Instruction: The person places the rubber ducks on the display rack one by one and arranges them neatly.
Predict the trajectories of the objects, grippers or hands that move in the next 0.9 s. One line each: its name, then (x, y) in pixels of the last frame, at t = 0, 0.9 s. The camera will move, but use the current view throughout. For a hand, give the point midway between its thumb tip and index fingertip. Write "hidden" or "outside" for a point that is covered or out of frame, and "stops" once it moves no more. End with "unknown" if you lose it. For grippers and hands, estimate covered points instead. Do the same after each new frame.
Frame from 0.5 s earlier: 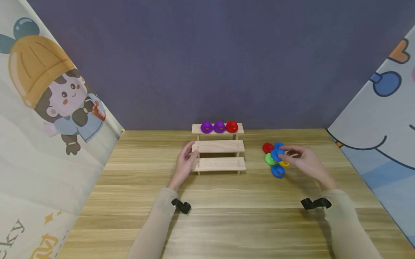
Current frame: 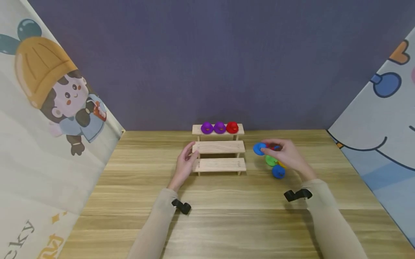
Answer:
blue rubber duck: (260, 149) (229, 137)
right hand: (264, 147) (231, 136)

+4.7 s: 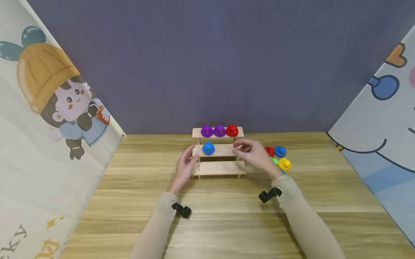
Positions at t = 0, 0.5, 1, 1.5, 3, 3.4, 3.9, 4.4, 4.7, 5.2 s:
yellow rubber duck: (285, 164) (285, 164) (285, 164) (286, 161) (280, 154) (270, 148) (252, 145) (237, 146) (228, 145) (223, 146)
right hand: (235, 149) (261, 152) (286, 152) (292, 159) (286, 152) (275, 147) (256, 144) (239, 145) (231, 144) (226, 144)

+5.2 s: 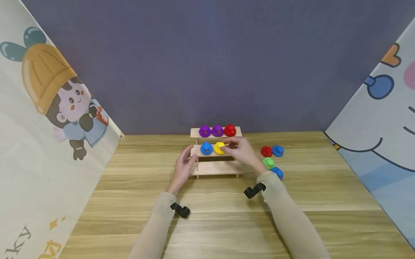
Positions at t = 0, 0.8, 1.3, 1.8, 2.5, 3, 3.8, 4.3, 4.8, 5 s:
blue rubber duck: (278, 151) (278, 151) (278, 151) (278, 151) (278, 151) (277, 152) (277, 152) (277, 149) (272, 147) (268, 147)
right hand: (222, 146) (222, 147) (228, 147) (257, 148) (290, 155) (283, 149) (283, 149) (284, 146) (278, 145) (274, 144)

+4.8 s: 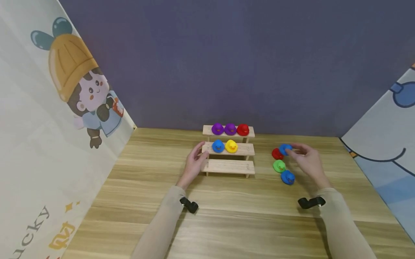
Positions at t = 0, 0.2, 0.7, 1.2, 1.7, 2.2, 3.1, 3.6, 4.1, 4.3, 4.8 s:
blue rubber duck: (285, 150) (282, 149) (270, 147) (257, 147) (246, 147) (245, 150) stops
blue rubber duck: (288, 177) (288, 177) (288, 177) (288, 177) (288, 177) (288, 177) (288, 177) (288, 177) (288, 177) (288, 177) (287, 187)
right hand: (292, 148) (287, 147) (276, 145) (262, 144) (250, 145) (249, 148) (257, 149) (273, 159) (291, 171) (294, 176) (294, 183)

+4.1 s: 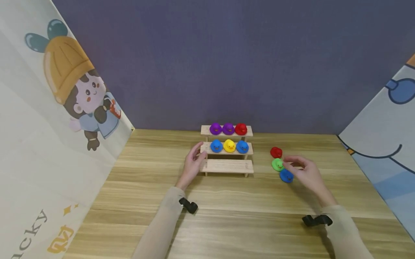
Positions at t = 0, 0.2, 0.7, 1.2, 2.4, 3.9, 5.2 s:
blue rubber duck: (286, 176) (286, 176) (286, 175) (285, 175) (273, 169) (226, 165) (217, 170)
right hand: (287, 162) (291, 166) (291, 173) (291, 174) (278, 168) (228, 164) (218, 170)

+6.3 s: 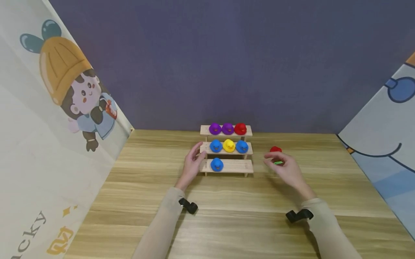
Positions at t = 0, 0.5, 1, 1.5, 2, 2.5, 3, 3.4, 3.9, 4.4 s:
green rubber duck: (278, 163) (278, 163) (277, 163) (277, 164) (276, 164) (265, 166) (252, 166) (241, 165) (233, 164) (231, 163)
right hand: (268, 159) (282, 159) (281, 163) (281, 163) (280, 162) (267, 164) (253, 164) (241, 165) (234, 164) (232, 164)

